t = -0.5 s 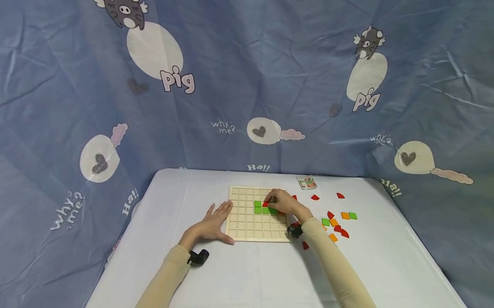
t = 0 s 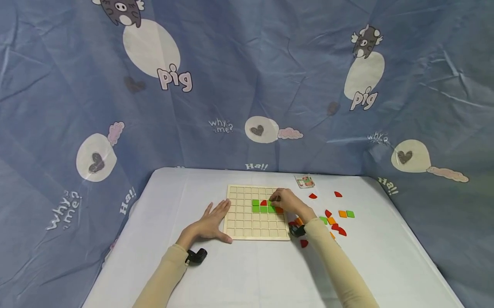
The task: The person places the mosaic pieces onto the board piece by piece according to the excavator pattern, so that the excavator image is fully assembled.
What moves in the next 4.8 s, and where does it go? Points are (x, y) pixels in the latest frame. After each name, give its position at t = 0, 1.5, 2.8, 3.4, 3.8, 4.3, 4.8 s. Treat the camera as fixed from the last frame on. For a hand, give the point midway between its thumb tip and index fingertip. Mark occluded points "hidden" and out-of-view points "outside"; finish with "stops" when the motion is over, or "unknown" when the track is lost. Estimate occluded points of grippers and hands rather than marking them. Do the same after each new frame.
red quarter-circle tile: (292, 197) (292, 197) (292, 197) (290, 199) (267, 211) (256, 217) (256, 217)
right hand: (265, 203) (250, 202) (286, 197) (285, 199) (263, 211) (252, 217) (251, 217)

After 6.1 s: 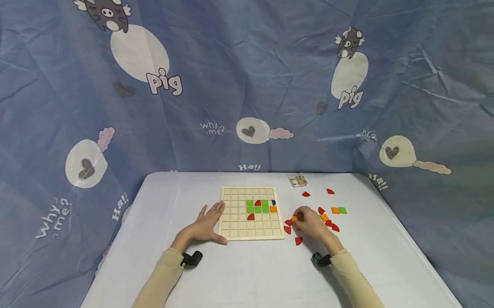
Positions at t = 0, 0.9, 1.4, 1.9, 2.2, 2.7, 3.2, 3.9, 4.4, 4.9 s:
orange square tile: (294, 219) (280, 215) (260, 218) stops
orange square tile: (313, 224) (313, 224) (313, 224) (313, 224) (313, 224) (313, 224) (312, 224) (308, 220) (280, 217) (267, 216)
right hand: (288, 220) (275, 216) (255, 218) (253, 216) (253, 216) (286, 221) (307, 227) (302, 222) (274, 218) (261, 217)

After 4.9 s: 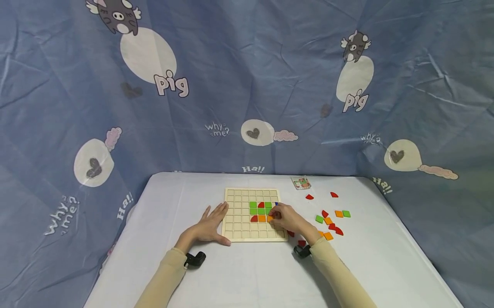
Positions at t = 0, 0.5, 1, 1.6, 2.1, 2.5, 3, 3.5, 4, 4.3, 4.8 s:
red quarter-circle tile: (292, 225) (292, 225) (292, 225) (291, 224) (290, 220) (281, 219) (278, 218) stops
right hand: (265, 219) (264, 220) (285, 213) (285, 225) (283, 222) (274, 221) (272, 219) (273, 220) (281, 221) (286, 233) (288, 228)

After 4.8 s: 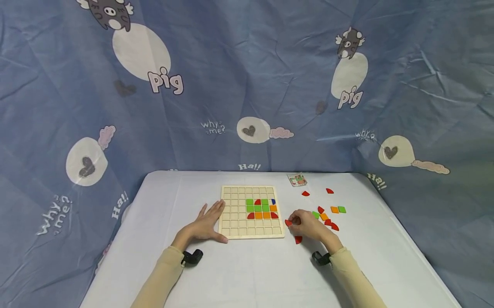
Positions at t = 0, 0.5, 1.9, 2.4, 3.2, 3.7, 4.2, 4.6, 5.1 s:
red quarter-circle tile: (289, 223) (291, 215) (277, 222) stops
orange square tile: (334, 210) (334, 210) (334, 210) (334, 210) (334, 210) (334, 210) (334, 210) (333, 211) (301, 213)
right hand: (285, 225) (286, 215) (270, 224) (271, 221) (273, 220) (315, 210) (329, 212) (327, 213) (295, 215)

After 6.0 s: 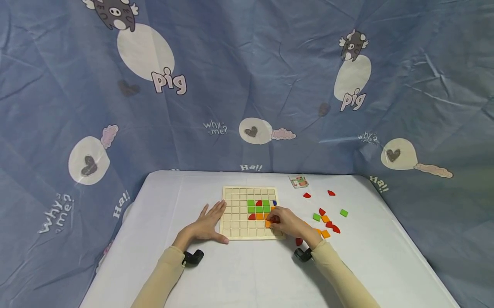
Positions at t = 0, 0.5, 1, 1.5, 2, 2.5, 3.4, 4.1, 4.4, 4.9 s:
orange square tile: (318, 231) (318, 231) (317, 232) (317, 232) (310, 228) (275, 224) (260, 224) stops
right hand: (263, 224) (263, 224) (290, 224) (310, 234) (304, 230) (270, 225) (255, 224) (279, 214) (305, 212) (316, 213)

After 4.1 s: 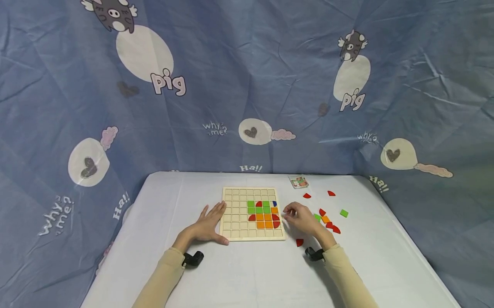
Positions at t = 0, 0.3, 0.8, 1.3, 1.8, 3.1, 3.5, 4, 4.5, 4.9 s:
red quarter-circle tile: (322, 212) (322, 212) (322, 212) (321, 211) (305, 210) (252, 225) stops
right hand: (279, 215) (305, 213) (316, 213) (317, 214) (299, 212) (247, 226) stops

